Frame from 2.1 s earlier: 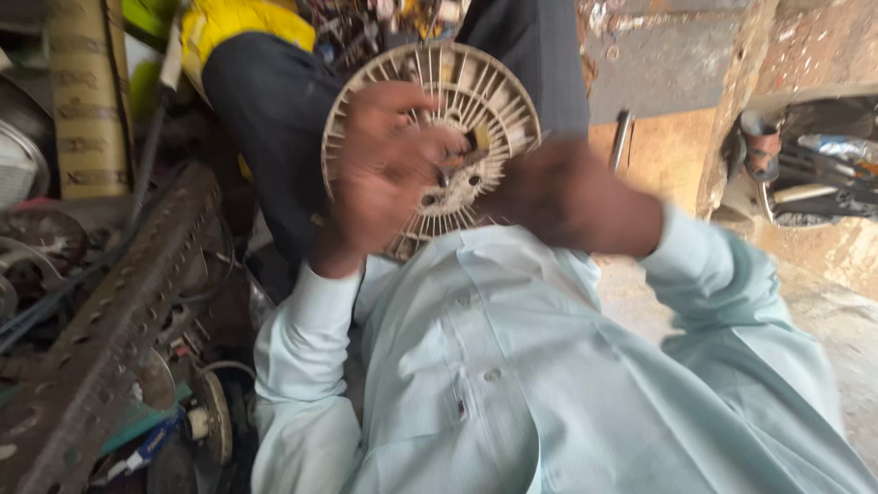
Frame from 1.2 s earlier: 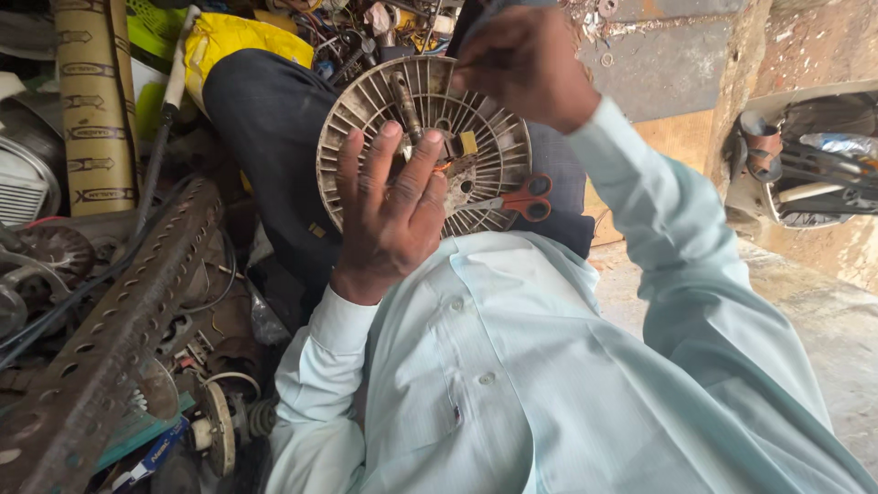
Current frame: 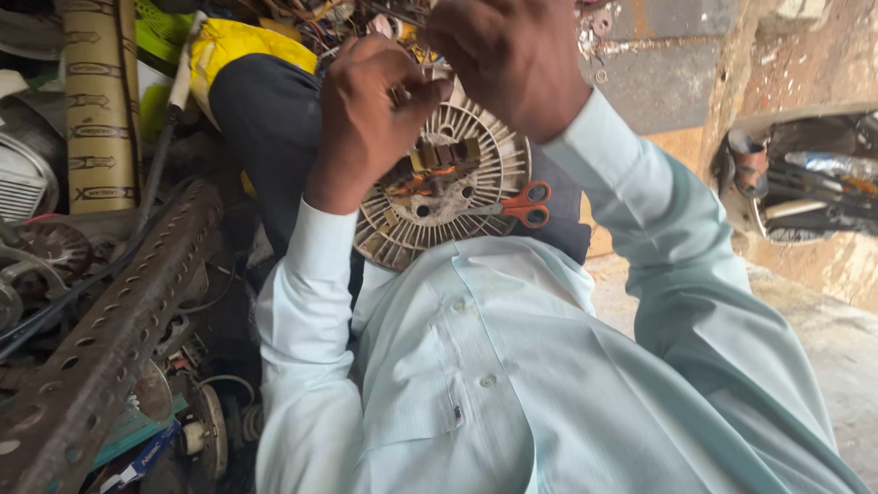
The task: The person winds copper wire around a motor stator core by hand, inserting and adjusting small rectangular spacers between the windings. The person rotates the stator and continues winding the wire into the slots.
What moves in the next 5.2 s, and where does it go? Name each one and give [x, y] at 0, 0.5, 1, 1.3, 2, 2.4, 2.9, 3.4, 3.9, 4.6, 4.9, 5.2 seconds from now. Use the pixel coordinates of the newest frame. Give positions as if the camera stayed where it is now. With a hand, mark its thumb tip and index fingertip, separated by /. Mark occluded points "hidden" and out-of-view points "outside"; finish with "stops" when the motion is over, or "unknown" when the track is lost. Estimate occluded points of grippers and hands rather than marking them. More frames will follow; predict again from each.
small metal stator core with copper windings: [442, 159] [460, 155] [451, 147] [451, 147] [451, 147] [451, 147] [461, 142] [449, 150] [449, 150] [463, 145] [456, 153] [457, 149]
thin copper wire: [439, 66] [471, 98] [446, 86] [431, 78] [458, 42] [475, 19] [568, 142] [505, 108] [453, 81] [522, 87] [444, 67] [443, 53]
left hand: [442, 93]/[417, 92] [453, 178]/[449, 175] [427, 138]/[431, 129] [437, 144]/[430, 141] [433, 103]/[425, 95] [447, 155]/[447, 150] [461, 172]/[461, 162] [439, 101]/[418, 100] [442, 167]/[437, 160] [475, 181]/[472, 174] [445, 179]/[435, 180] [446, 178]/[437, 180]
right hand: [439, 55]/[446, 47] [474, 99]/[483, 85] [489, 216]/[491, 213] [438, 79]/[444, 68] [448, 80]/[453, 72] [461, 90]/[464, 77] [574, 131]/[595, 109] [454, 37]/[455, 35] [454, 87]/[459, 76] [529, 75]/[556, 56] [453, 62]/[458, 57] [455, 48]/[456, 43]

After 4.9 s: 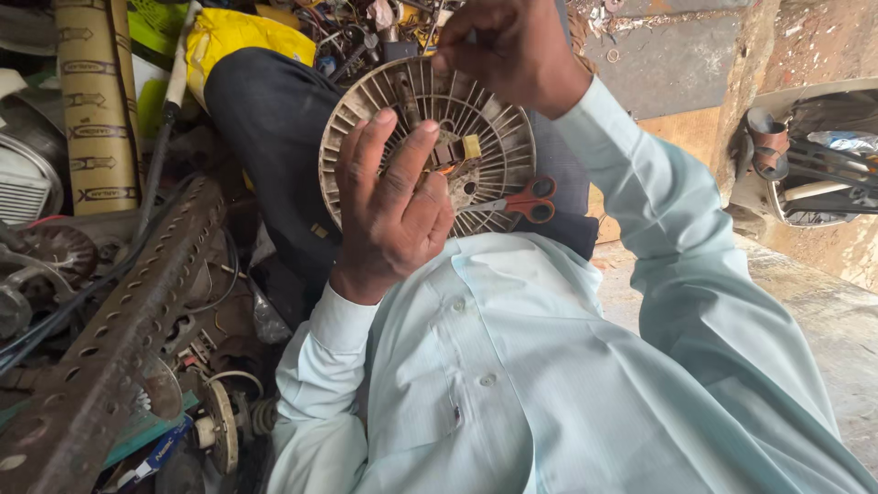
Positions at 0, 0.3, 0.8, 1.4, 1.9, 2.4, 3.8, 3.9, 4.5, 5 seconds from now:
small metal stator core with copper windings: [450, 154] [450, 150] [440, 158] [444, 148] [427, 160] [427, 160] [427, 160] [433, 143] [443, 144] [447, 156]
thin copper wire: [436, 66] [435, 51] [450, 44] [472, 35] hidden hidden hidden hidden [503, 71] [426, 48]
left hand: [440, 181]/[429, 182] [440, 180]/[431, 182] [433, 103]/[403, 101] [442, 174]/[439, 162] [396, 108]/[393, 97] [418, 116]/[420, 107] [397, 116]/[395, 108] [433, 182]/[445, 166] [464, 166]/[465, 156] [442, 189]/[430, 195]
right hand: [445, 60]/[450, 55] [447, 46]/[448, 41] [435, 25]/[443, 23] [467, 125]/[464, 113] [483, 209]/[472, 205] [434, 150]/[440, 138] [472, 213]/[457, 204] [523, 167]/[500, 140] [509, 69]/[521, 61] [431, 50]/[430, 42]

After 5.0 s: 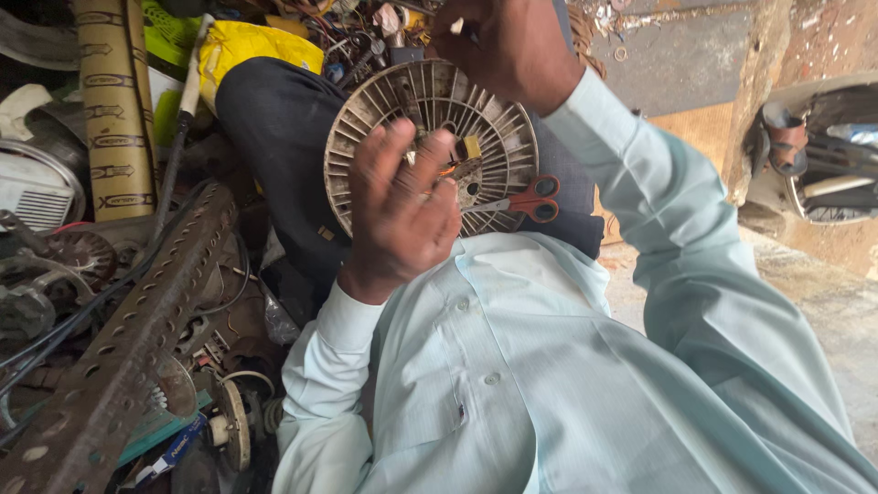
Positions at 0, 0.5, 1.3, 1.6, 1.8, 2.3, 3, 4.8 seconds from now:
small metal stator core with copper windings: [456, 152] [440, 151] [491, 153] [523, 157] [516, 169] [510, 149] [522, 127] [436, 174]
thin copper wire: [436, 41] hidden hidden hidden [514, 164] [509, 141] hidden hidden
left hand: [451, 186]/[439, 192] [444, 186]/[452, 181] [490, 183]/[487, 169] [497, 185]/[502, 162] [477, 183]/[478, 168] [478, 156]/[477, 146] [480, 139]/[482, 122] [438, 194]/[451, 177]
right hand: [441, 43]/[439, 35] [493, 254]/[485, 241] [513, 128]/[519, 90] [512, 193]/[520, 163] [512, 187]/[519, 164] [506, 159]/[519, 148] [515, 126]/[473, 105] [492, 214]/[490, 201]

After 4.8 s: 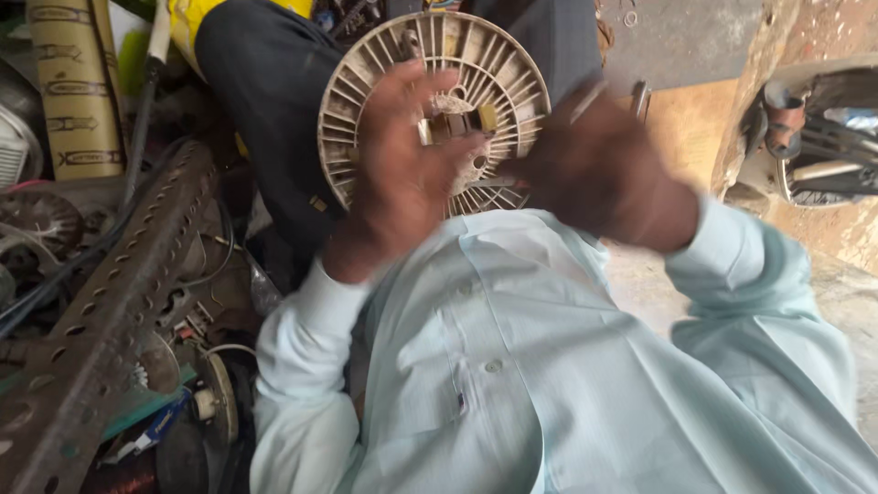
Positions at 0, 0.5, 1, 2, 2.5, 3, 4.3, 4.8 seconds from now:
small metal stator core with copper windings: [454, 126] [459, 148] [459, 148] [459, 148] [459, 148] [459, 148] [459, 148] [467, 137]
thin copper wire: hidden [447, 137] hidden hidden hidden [442, 50] [449, 15] [558, 94]
left hand: [448, 156]/[464, 136] [419, 90]/[415, 75] [450, 64]/[432, 56] [432, 87]/[428, 72] [429, 94]/[409, 91] [451, 148]/[445, 144] [444, 150]/[435, 143] [466, 171]/[465, 163]
right hand: [505, 184]/[504, 169] [468, 191]/[471, 180] [461, 18]/[469, 8] [472, 161]/[475, 156] [435, 39]/[423, 27] [450, 59]/[453, 47] [454, 28]/[456, 18] [574, 83]/[575, 77]

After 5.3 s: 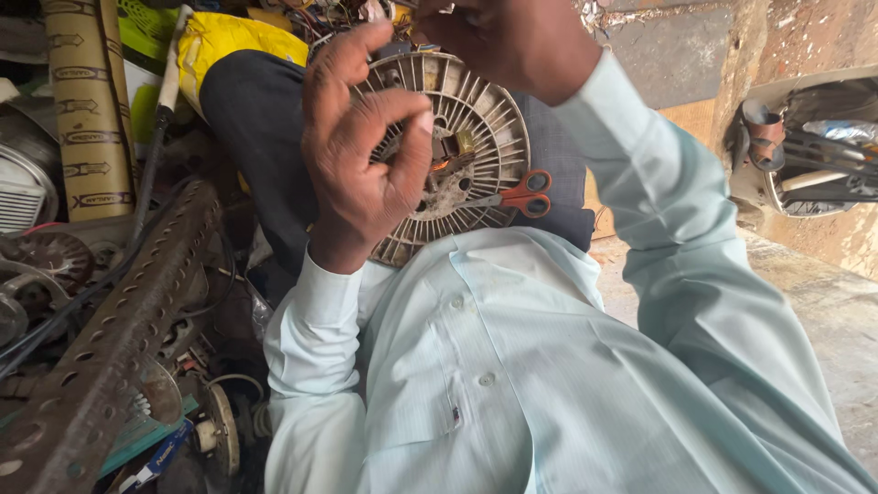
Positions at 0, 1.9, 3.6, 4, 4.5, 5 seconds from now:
small metal stator core with copper windings: [446, 150] [446, 150] [446, 150] [447, 143] [453, 141] [453, 131]
thin copper wire: [417, 36] hidden hidden [529, 78] [501, 61] [489, 91]
left hand: [427, 125]/[420, 103] [440, 87]/[410, 86] [421, 124]/[415, 106] [470, 192]/[469, 188] [458, 174]/[459, 168] [452, 172]/[445, 147]

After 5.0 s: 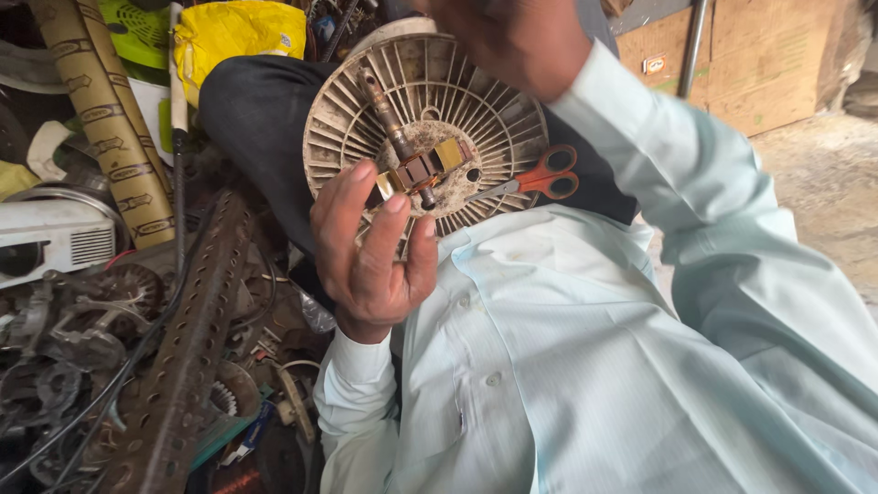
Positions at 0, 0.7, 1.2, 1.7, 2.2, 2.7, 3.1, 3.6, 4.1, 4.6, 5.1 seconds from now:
small metal stator core with copper windings: [420, 169] [441, 140] [416, 156] [440, 167] [416, 193] [407, 209] [329, 280] [329, 280] [329, 280] [329, 280] [385, 254]
thin copper wire: [459, 111] [450, 152] [437, 149] [402, 81] [426, 112] [494, 158] [465, 140] [429, 118] [392, 95] [431, 99] [469, 124]
left hand: [427, 211]/[409, 194] [442, 150]/[438, 142] [407, 177]/[396, 173] [430, 108]/[403, 107] [424, 211]/[423, 205] [434, 212]/[433, 208] [391, 142]/[378, 134] [407, 132]/[381, 131] [398, 177]/[388, 173] [437, 220]/[430, 218] [432, 220]/[433, 224]

